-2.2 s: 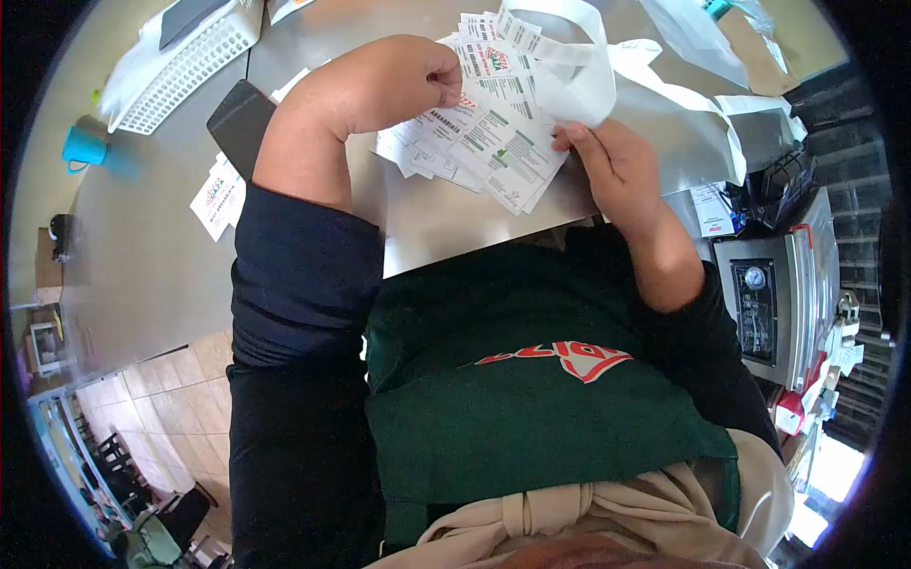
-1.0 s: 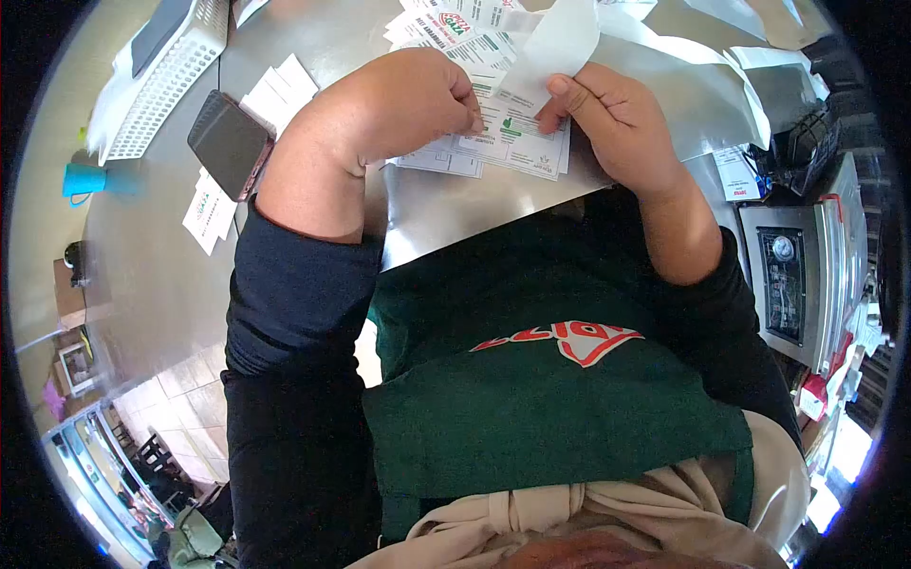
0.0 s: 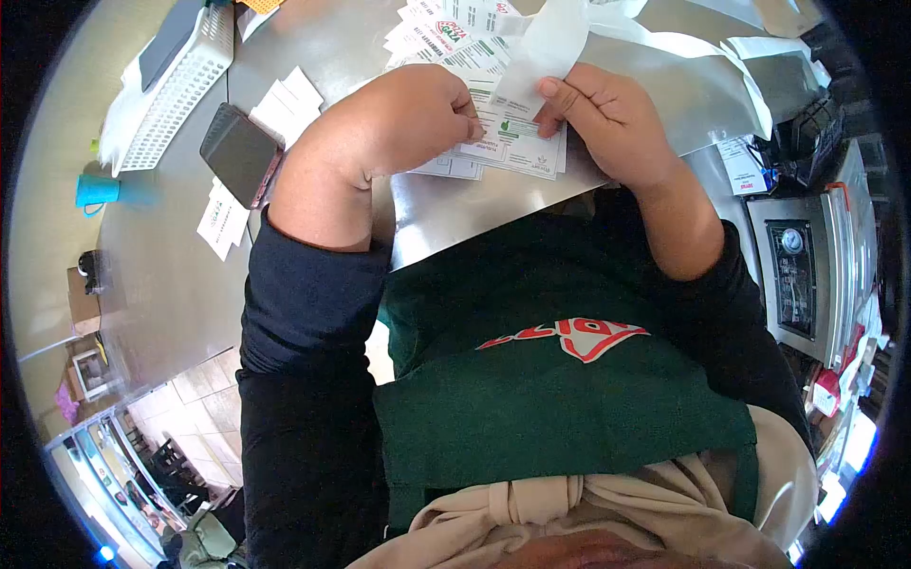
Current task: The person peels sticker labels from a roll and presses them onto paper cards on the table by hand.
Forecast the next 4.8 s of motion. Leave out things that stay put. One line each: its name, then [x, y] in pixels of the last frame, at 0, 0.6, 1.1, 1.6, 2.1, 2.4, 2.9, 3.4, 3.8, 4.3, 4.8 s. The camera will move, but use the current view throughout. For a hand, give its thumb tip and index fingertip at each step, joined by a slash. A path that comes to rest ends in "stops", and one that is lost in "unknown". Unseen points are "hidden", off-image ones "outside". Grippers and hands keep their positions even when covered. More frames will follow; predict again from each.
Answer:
white sticker label strip: [549, 50] [552, 46] [587, 41] [589, 32] [582, 29] [594, 26] [599, 19] [609, 26] [614, 14] [612, 34] [604, 44]
printed pizza card: [501, 134] [501, 134] [501, 134] [501, 134] [478, 105] [431, 34] [175, 223] [217, 230] [217, 251] stops
left hand: [471, 130]/[459, 129] [447, 130]/[419, 82] [419, 150]/[422, 56] [425, 142]/[420, 60] [426, 56]/[409, 54] [372, 20]/[373, 19] [151, 263]/[150, 261] [198, 238]/[194, 238] [339, 133]/[308, 120] [572, 138]/[583, 109] [524, 122]/[525, 118]
right hand: [544, 90]/[544, 112] [547, 91]/[543, 111] [574, 85]/[558, 103] [578, 77]/[556, 90] [571, 81]/[549, 89] [561, 78]/[550, 95] [561, 82]/[557, 105] [563, 92]/[566, 115] [579, 61]/[570, 78] [597, 75]/[568, 72] [597, 79]/[567, 84]

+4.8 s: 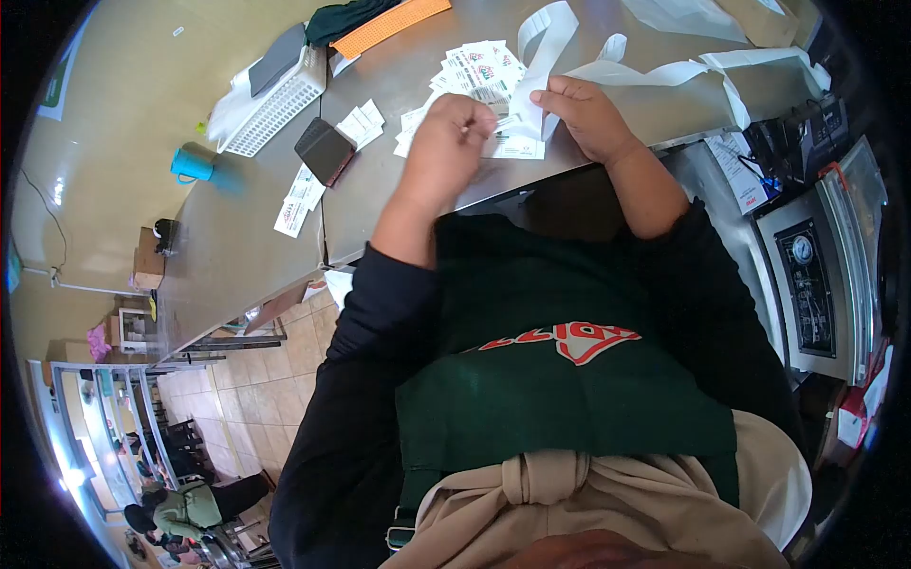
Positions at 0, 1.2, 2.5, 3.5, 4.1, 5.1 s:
white sticker label strip: [541, 71] [533, 72] [555, 54] [548, 59] [545, 59] [542, 174]
printed pizza card: [505, 138] [505, 138] [485, 116] [296, 150] [296, 198] [304, 199]
left hand: [486, 125]/[487, 123] [477, 145]/[457, 122] [448, 127]/[433, 121] [274, 180]/[279, 178] [274, 204]/[271, 218] [536, 147]/[550, 141]
right hand: [535, 94]/[524, 103] [522, 115]/[530, 121] [545, 84]/[538, 96] [538, 92]/[536, 104] [537, 93]/[531, 102] [568, 238]/[557, 227]

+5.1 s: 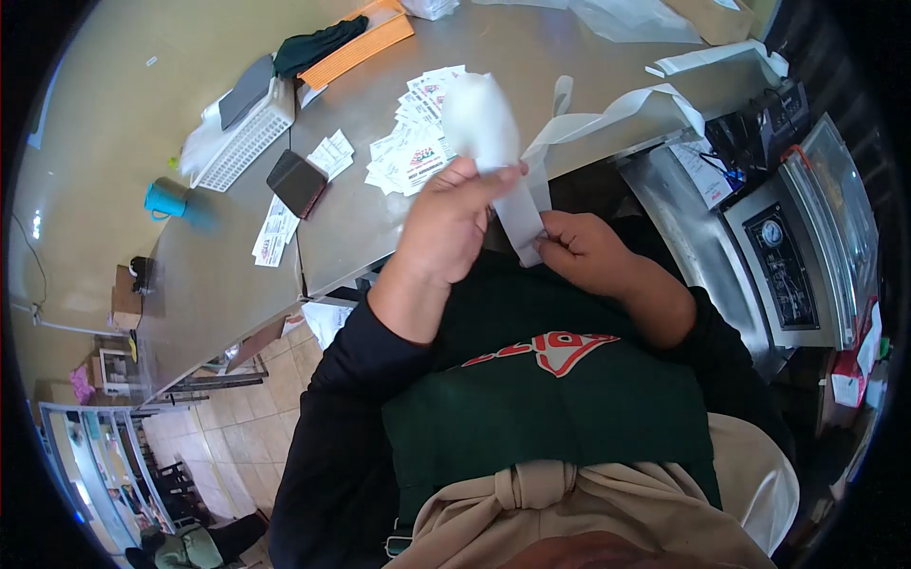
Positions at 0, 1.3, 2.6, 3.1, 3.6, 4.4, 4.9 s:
white sticker label strip: [510, 192] [673, 252] [636, 255] [541, 261] [556, 238] [633, 221] [615, 233]
left hand: [503, 166]/[516, 159] [553, 306]/[563, 227] [538, 313]/[552, 259] [556, 309]/[550, 262] [534, 256]/[539, 228] [427, 317]/[451, 218] [216, 330]/[205, 249]
right hand: [539, 251]/[528, 241] [777, 202]/[731, 160] [685, 216]/[666, 178] [576, 252]/[567, 207] [593, 213]/[550, 204] [787, 145]/[760, 101] [839, 162]/[831, 140]

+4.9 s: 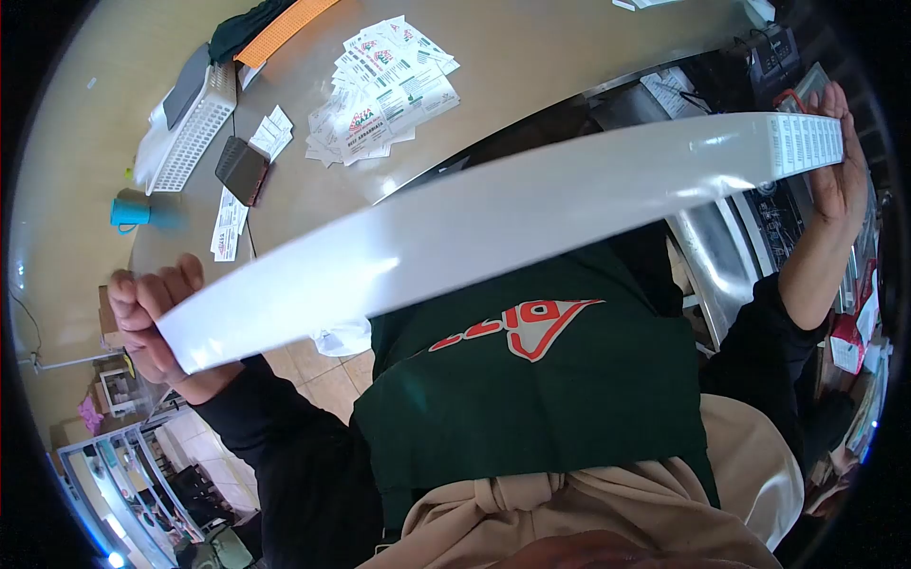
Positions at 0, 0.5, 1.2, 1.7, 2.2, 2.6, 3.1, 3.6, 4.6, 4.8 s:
white sticker label strip: [569, 196] [504, 173] [569, 178] [525, 203] [513, 231] [508, 226] [460, 191] [426, 226] [490, 186] [488, 179]
left hand: [154, 360]/[128, 282] [63, 406]/[41, 359] [493, 229]/[480, 180] [501, 242]/[505, 217] [495, 234]/[492, 224] [448, 199]/[459, 194] [380, 187]/[391, 180] [357, 180]/[383, 197] [471, 210]/[457, 185] [468, 211]/[465, 195]

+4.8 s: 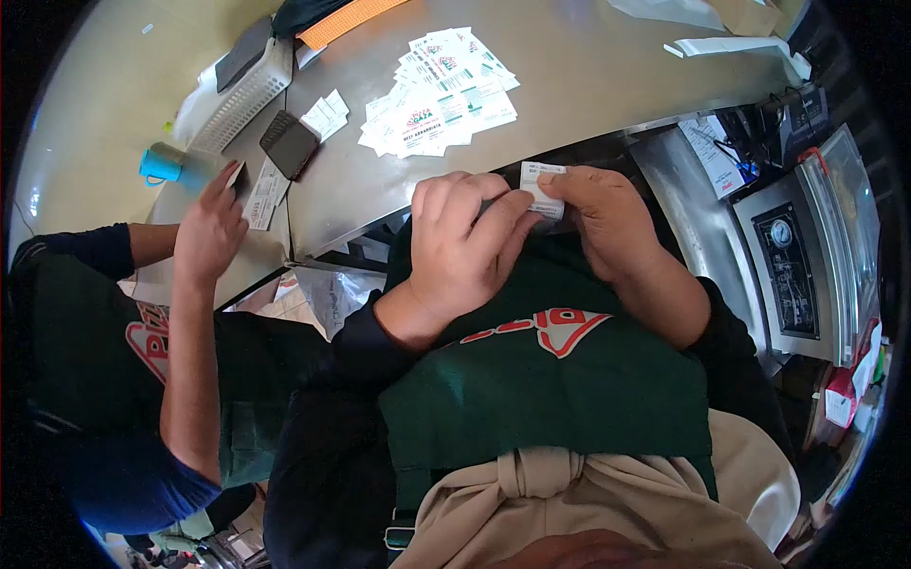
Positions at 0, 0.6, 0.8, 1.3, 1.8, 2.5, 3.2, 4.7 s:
white sticker label strip: [542, 191] [507, 161] [510, 155] [510, 156] [514, 167] [513, 172] [517, 168] [512, 174]
printed pizza card: hidden [463, 110] [463, 110] [463, 110] [463, 110] [463, 110] [448, 112] [229, 239]
left hand: [519, 217]/[522, 200] [431, 101]/[431, 106] [450, 117]/[444, 121] [460, 126]/[437, 128] [431, 132]/[393, 96] [425, 153]/[401, 111] [423, 129]/[403, 126] [206, 251]/[207, 257]
right hand: [549, 174]/[541, 192] [500, 132]/[496, 126] [504, 134]/[506, 133] [507, 135]/[509, 135] [507, 142]/[498, 138] [510, 148]/[493, 139] [509, 148]/[520, 154] [512, 159]/[519, 159]

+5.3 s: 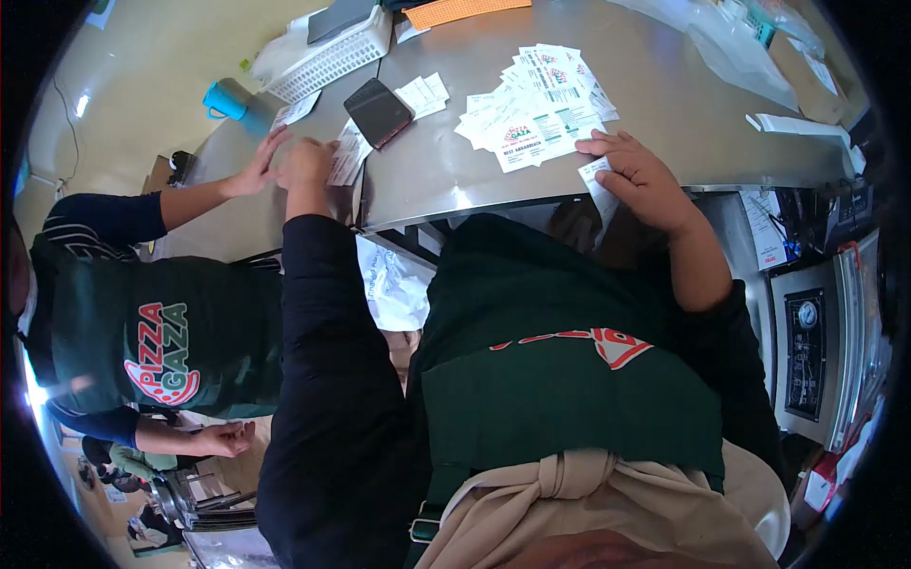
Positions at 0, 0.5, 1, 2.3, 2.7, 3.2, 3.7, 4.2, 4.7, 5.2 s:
white sticker label strip: [599, 192] [604, 158] [619, 165] [615, 182] [611, 179] [618, 174] [617, 179] [614, 176] [622, 170] [629, 170]
printed pizza card: [339, 164] [352, 149] [352, 149] [352, 149] [352, 149] [352, 149] [352, 149] hidden hidden hidden
printed pizza card: [547, 137] [547, 137] [547, 137] [547, 137] [547, 137] [554, 132] [509, 74] [317, 161] [332, 160] [357, 160]
left hand: [324, 141]/[308, 146] [585, 162]/[576, 132] [608, 180]/[608, 156] [558, 141]/[546, 142] [575, 144]/[533, 139] [540, 167]/[509, 124] [485, 105]/[480, 105] [294, 176]/[293, 187] [354, 122]/[327, 118] [620, 193]/[606, 160]
right hand: [604, 175]/[593, 166] [608, 133]/[600, 153] [617, 128]/[605, 143] [614, 152]/[617, 162] [610, 151]/[614, 161] [623, 149]/[607, 141] [619, 153]/[607, 151] [618, 154]/[605, 149] [627, 132]/[616, 142] [632, 124]/[618, 134]

